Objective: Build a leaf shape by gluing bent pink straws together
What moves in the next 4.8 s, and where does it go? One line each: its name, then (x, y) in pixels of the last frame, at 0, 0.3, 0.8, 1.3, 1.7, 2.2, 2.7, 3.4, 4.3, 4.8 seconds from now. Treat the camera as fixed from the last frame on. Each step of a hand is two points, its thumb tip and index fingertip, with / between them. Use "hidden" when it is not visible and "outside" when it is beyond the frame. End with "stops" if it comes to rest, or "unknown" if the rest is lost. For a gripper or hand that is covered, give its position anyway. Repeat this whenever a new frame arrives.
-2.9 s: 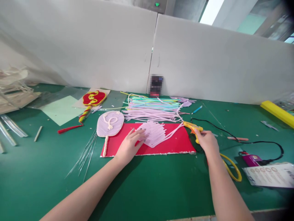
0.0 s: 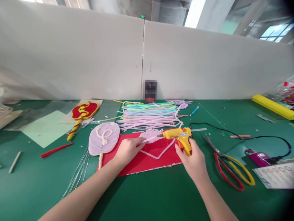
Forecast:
yellow hot glue gun: (181, 135) (179, 135) (180, 135) (186, 133) (193, 135) (173, 144) (171, 144) (174, 143) (180, 140) (183, 140)
left hand: (144, 142)/(146, 141) (144, 143)/(146, 141) (144, 143)/(146, 141) (142, 140)/(145, 139) (141, 141)/(146, 136) (143, 143)/(150, 137) stops
right hand: (177, 146)/(183, 141) (178, 146)/(181, 140) (180, 146)/(182, 140) (182, 144)/(184, 141) (184, 145)/(189, 144) (173, 153)/(178, 144) (174, 153)/(177, 144) (176, 152)/(179, 142) (180, 151)/(185, 142) (181, 150)/(185, 144)

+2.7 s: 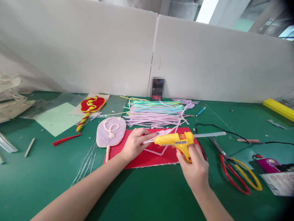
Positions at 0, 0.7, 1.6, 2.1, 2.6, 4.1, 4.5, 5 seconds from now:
yellow hot glue gun: (178, 141) (181, 140) (188, 139) (190, 138) (194, 137) (195, 134) stops
right hand: (180, 151)/(184, 142) (182, 150)/(186, 140) (186, 149)/(192, 141) (187, 148)/(192, 143) (191, 147)/(196, 143) (193, 144)/(194, 144) (193, 144)/(194, 142) (193, 144)/(193, 141)

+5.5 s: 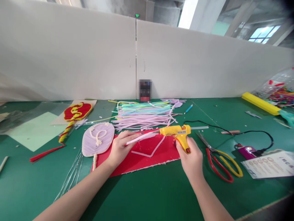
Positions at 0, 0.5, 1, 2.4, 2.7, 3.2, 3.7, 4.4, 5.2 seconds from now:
yellow hot glue gun: (179, 132) (179, 132) (180, 131) (181, 131) (180, 131) (184, 130) (199, 131) (205, 134) (205, 134)
pink straw leaf with jagged edge: (142, 136) (142, 136) (141, 136) (141, 135) (141, 135) (140, 133) (147, 140) stops
left hand: (136, 139)/(141, 136) (136, 139)/(140, 135) (135, 138)/(140, 135) (133, 138)/(139, 135) (133, 138)/(139, 135) (131, 136)/(136, 132) (131, 145)/(147, 144) (132, 146)/(146, 144) (134, 145)/(146, 143)
right hand: (179, 142)/(179, 140) (179, 142)/(180, 139) (180, 142)/(180, 140) (181, 141)/(181, 137) (181, 141)/(181, 137) (182, 140)/(184, 137) (199, 135)/(195, 140) (174, 142)/(169, 139) (166, 146)/(164, 149)

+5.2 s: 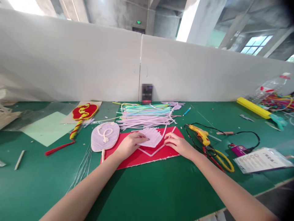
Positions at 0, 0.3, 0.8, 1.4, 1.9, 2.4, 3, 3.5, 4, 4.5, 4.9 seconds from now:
V-shaped bent pink straw: (159, 149) (163, 157) (161, 149) (160, 147) (161, 146) (160, 146) stops
left hand: (138, 142)/(149, 140) (143, 151)/(151, 142) (144, 148)/(147, 147) (157, 154)/(157, 143) (159, 156)/(157, 148) (158, 156)/(155, 150) (158, 155)/(156, 150) (158, 156)/(155, 150) (148, 154)/(148, 150) (148, 151)/(147, 151) (140, 155)/(141, 151)
right hand: (167, 144)/(165, 146) (170, 148)/(169, 151) (169, 142)/(166, 145) (167, 141)/(164, 143) (168, 140)/(165, 142) (168, 140)/(166, 142) (167, 140)/(164, 141) (165, 141)/(162, 142) stops

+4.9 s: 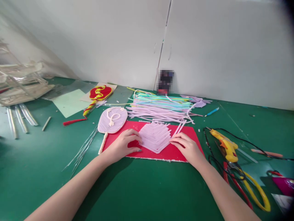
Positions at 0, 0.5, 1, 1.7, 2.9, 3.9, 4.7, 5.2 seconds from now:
left hand: (141, 148)/(142, 145) (141, 144)/(141, 145) (140, 144)/(142, 144) (140, 143)/(142, 144) (149, 147)/(150, 147) (153, 149)/(153, 149) (156, 150)/(157, 150) (152, 151)/(154, 149)
right hand: (173, 143)/(170, 143) (173, 143)/(170, 143) (173, 143)/(170, 143) (172, 143)/(170, 143) (171, 144)/(169, 143) (163, 149)/(159, 150) (172, 143)/(168, 142) (179, 138)/(173, 135)

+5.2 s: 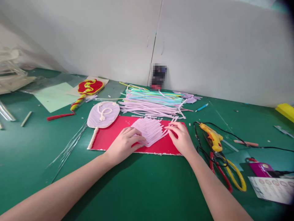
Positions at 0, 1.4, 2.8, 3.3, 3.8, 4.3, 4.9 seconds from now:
left hand: (144, 144)/(146, 142) (143, 152)/(147, 142) (140, 145)/(145, 146) stops
right hand: (170, 131)/(165, 128) (167, 136)/(166, 137) (162, 138)/(160, 140) (164, 138)/(163, 139) stops

